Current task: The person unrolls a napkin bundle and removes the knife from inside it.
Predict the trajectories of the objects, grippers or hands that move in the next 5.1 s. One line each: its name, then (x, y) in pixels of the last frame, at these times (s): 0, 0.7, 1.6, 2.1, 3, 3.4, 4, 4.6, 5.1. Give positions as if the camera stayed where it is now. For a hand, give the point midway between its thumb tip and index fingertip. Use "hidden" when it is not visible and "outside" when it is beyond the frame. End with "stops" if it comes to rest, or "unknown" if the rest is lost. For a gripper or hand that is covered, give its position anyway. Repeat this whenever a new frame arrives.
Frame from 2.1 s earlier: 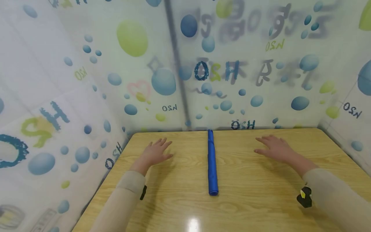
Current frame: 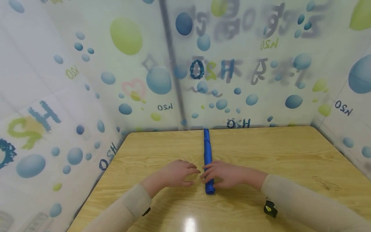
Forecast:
blue cloth napkin: (208, 160) (211, 160) (214, 160) (218, 160) (219, 161) (221, 161) (223, 162) (228, 163) (230, 164)
left hand: (194, 178) (197, 183) (203, 184) (206, 187) (214, 184) (215, 183) (216, 182) (218, 181) (221, 181)
right hand: (205, 186) (208, 188) (212, 188) (219, 187) (218, 187) (217, 188) (223, 188) (231, 188) (232, 185)

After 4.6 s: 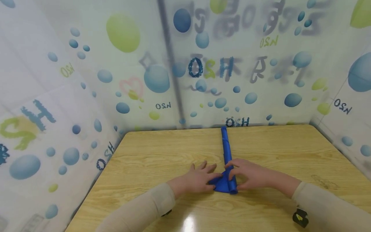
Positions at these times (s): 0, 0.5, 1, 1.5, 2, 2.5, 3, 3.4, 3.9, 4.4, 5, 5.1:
blue cloth napkin: (227, 162) (229, 163) (226, 164) (224, 166) (226, 167) (226, 169) (223, 171) (225, 171) (224, 172) stops
right hand: (230, 187) (231, 185) (220, 183) (221, 188) (229, 188) (228, 186) (224, 189) (231, 189) (231, 188) (226, 191) (231, 190) (231, 190)

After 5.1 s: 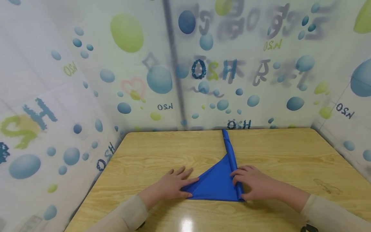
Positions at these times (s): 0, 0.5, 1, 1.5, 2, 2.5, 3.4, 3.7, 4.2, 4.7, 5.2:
right hand: (234, 193) (235, 193) (236, 194) (238, 193) (236, 193) (235, 194) (249, 194) (250, 195) (249, 194) (252, 196) (251, 196)

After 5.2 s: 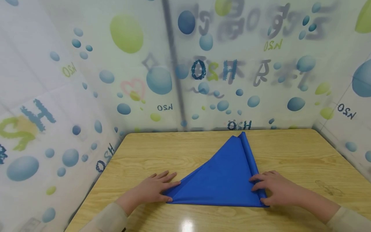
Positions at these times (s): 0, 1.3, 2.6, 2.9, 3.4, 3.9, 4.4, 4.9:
right hand: (252, 198) (261, 198) (270, 202) (273, 202) stops

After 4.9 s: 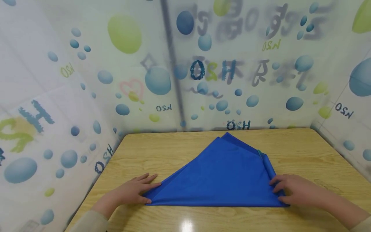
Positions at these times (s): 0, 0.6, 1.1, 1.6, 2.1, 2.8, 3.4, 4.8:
iridescent table knife: hidden (272, 169) (275, 170) (277, 170) (281, 171) (284, 172) (288, 172) (297, 174)
right hand: (273, 200) (276, 199) (279, 197) (280, 200) (286, 200) (289, 200) (294, 200) (302, 201)

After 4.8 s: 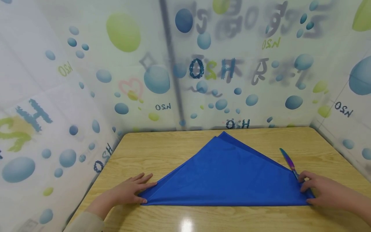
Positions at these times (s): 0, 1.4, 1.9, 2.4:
iridescent table knife: (296, 173) (303, 174) stops
right hand: (301, 200) (308, 202) stops

